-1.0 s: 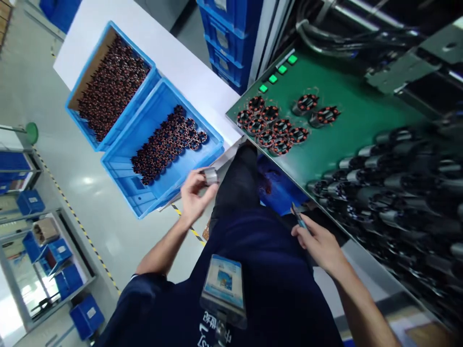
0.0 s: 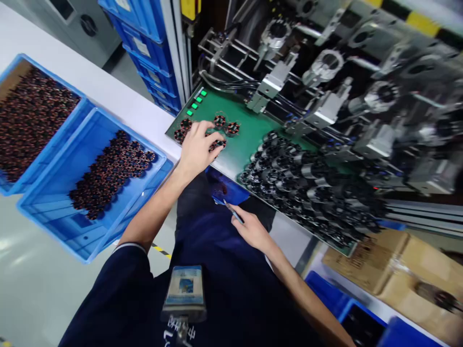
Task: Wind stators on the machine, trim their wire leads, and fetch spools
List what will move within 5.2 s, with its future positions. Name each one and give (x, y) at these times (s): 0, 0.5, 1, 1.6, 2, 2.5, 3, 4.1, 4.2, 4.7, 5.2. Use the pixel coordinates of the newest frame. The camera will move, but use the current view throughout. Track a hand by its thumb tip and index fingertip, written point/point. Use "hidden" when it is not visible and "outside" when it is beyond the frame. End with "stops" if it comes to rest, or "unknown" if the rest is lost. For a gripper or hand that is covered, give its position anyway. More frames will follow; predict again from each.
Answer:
blue-handled wire cutters: (234, 212) (256, 231) (354, 236) (335, 223) (308, 220) (265, 226) (258, 222) (237, 211) (238, 212) (241, 216) (277, 222)
copper-wound stator: (232, 128) (243, 133) (275, 210) (253, 194) (247, 190) (254, 192) (256, 196) (128, 183) (128, 182) hidden hidden
copper-wound stator: (220, 122) (220, 122) (220, 122) (220, 122) (220, 122) (220, 122) (220, 122) (220, 122) (220, 122) (218, 121) (238, 138)
left hand: (224, 146)/(219, 142) (254, 142)/(244, 139) (283, 226)/(283, 222) (266, 213)/(245, 206) (245, 202)/(254, 196) (257, 201)/(266, 200) (263, 207)/(270, 206) (135, 189)/(133, 187) (134, 189)/(131, 184) (232, 123)/(221, 126) (260, 157)/(242, 149)
right hand: (233, 218)/(224, 205) (251, 232)/(241, 223) (294, 223)/(280, 213) (316, 235)/(303, 241) (283, 224)/(274, 224) (255, 233)/(249, 219) (248, 228)/(244, 223) (231, 216)/(227, 210) (232, 219)/(228, 211) (238, 224)/(229, 207) (265, 221)/(255, 212)

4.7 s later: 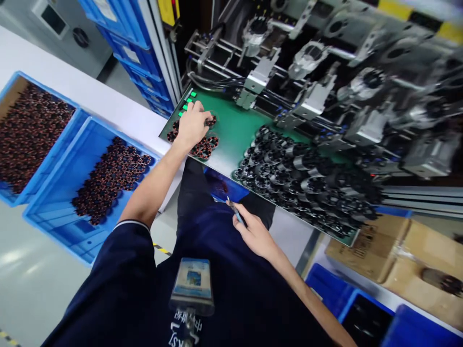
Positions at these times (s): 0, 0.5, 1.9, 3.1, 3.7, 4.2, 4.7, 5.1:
blue-handled wire cutters: (237, 212) (271, 216) (331, 212) (257, 221) (238, 205) (236, 207) (233, 211) (237, 214)
copper-wound stator: (210, 120) (228, 136) (244, 191) (232, 190) (204, 190) (114, 200) hidden hidden
left hand: (222, 122)/(211, 125) (247, 153)/(230, 146) (263, 213)/(250, 206) (252, 207)/(250, 202) (215, 194)/(210, 196) (125, 204)/(121, 206) (127, 186)/(121, 183) (217, 166)/(210, 156)
right hand: (234, 220)/(225, 205) (259, 215)/(249, 207) (301, 225)/(294, 230) (249, 225)/(241, 215) (238, 213)/(228, 208) (234, 215)/(228, 212) (229, 217)/(224, 214) (234, 218)/(227, 214)

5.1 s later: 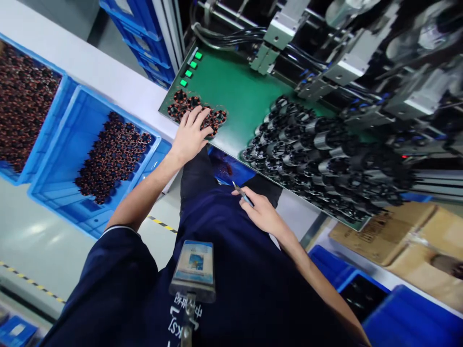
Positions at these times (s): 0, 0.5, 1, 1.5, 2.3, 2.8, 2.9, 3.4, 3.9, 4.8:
blue-handled wire cutters: (243, 196) (320, 201) (325, 179) (348, 194) (274, 202) (243, 188) (237, 180) (251, 189) (239, 182) (253, 194)
copper-wound stator: (208, 129) (262, 158) (255, 172) (259, 174) (260, 174) (228, 170) (221, 171) (134, 169) (119, 191) hidden
left hand: (224, 144)/(216, 132) (279, 177)/(262, 168) (268, 191)/(257, 180) (268, 180)/(254, 184) (281, 188)/(269, 184) (240, 173)/(227, 177) (234, 169)/(221, 175) (145, 176)/(136, 178) (127, 193)/(124, 192) (238, 127)/(226, 125)
right hand: (240, 200)/(232, 196) (284, 189)/(272, 183) (286, 188)/(281, 191) (301, 200)/(293, 204) (260, 208)/(262, 209) (240, 196)/(233, 194) (233, 187)/(229, 187) (244, 191)/(241, 187) (234, 189)/(233, 186) (246, 198)/(236, 193)

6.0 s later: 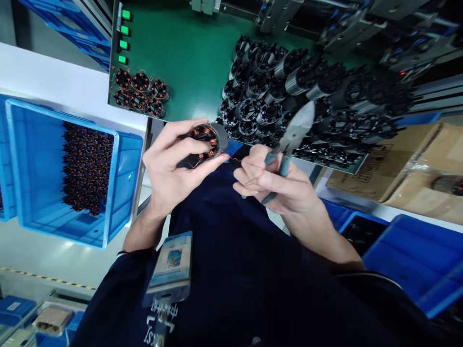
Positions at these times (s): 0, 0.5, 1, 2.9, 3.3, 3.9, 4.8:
blue-handled wire cutters: (289, 145) (276, 174) (230, 180) hidden hidden (266, 178) (317, 152)
copper-wound stator: (210, 141) (193, 141) (200, 151) hidden hidden hidden hidden
copper-wound stator: (155, 107) (155, 107) (155, 107) (155, 107) (146, 110) (188, 121) (228, 157)
left hand: (227, 159)/(211, 155) (197, 150)/(200, 148) (213, 169)/(212, 157) (115, 162)/(105, 156) (153, 121)/(152, 111) (205, 127)/(189, 128) (244, 172)/(228, 161)
right hand: (252, 174)/(256, 175) (244, 179)/(236, 173) (219, 187)/(213, 187) unknown

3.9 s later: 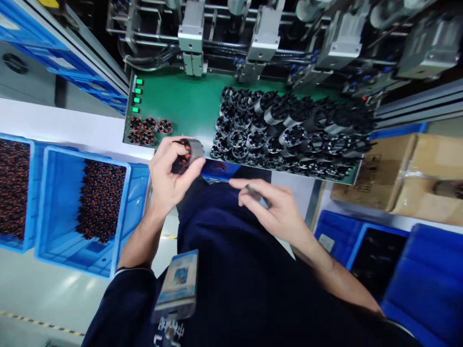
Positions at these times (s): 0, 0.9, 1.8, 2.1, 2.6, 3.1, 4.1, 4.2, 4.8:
blue-handled wire cutters: (256, 197) (285, 175) (276, 173) (277, 176) (236, 199) (232, 196) (226, 177) (224, 176) (218, 185)
copper-wound stator: (188, 155) (221, 181) (213, 169) (214, 178) (207, 174) (206, 177) (109, 247) (113, 248) hidden
left hand: (201, 159)/(189, 160) (237, 193)/(223, 184) (226, 181)/(213, 179) (212, 183)/(212, 183) (221, 178)/(215, 176) (213, 186)/(212, 183) (116, 246)/(116, 246) (122, 245)/(120, 246) (127, 191)/(116, 188)
right hand: (237, 197)/(226, 187) (234, 191)/(237, 182) (251, 194)/(256, 195) (253, 195)/(251, 195) (226, 205)/(222, 205) (225, 205)/(216, 207) (225, 184)/(224, 185) (223, 183)/(222, 183) (219, 191)/(216, 191)

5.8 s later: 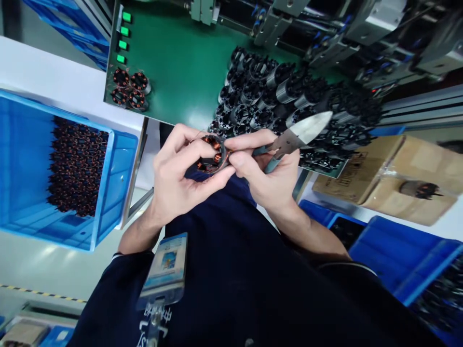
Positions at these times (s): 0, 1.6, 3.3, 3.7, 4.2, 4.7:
blue-handled wire cutters: (288, 143) (230, 175) (207, 170) (215, 170) (229, 171) (287, 156)
copper-wound stator: (211, 154) hidden (103, 221) hidden hidden hidden
copper-wound stator: (137, 98) (137, 98) (137, 98) (137, 98) (130, 101) (207, 142)
right hand: (228, 150)/(220, 146) (218, 180)/(212, 181) (205, 178)/(203, 179) (211, 178)/(208, 177) (221, 180)/(216, 178) (239, 157)/(226, 148)

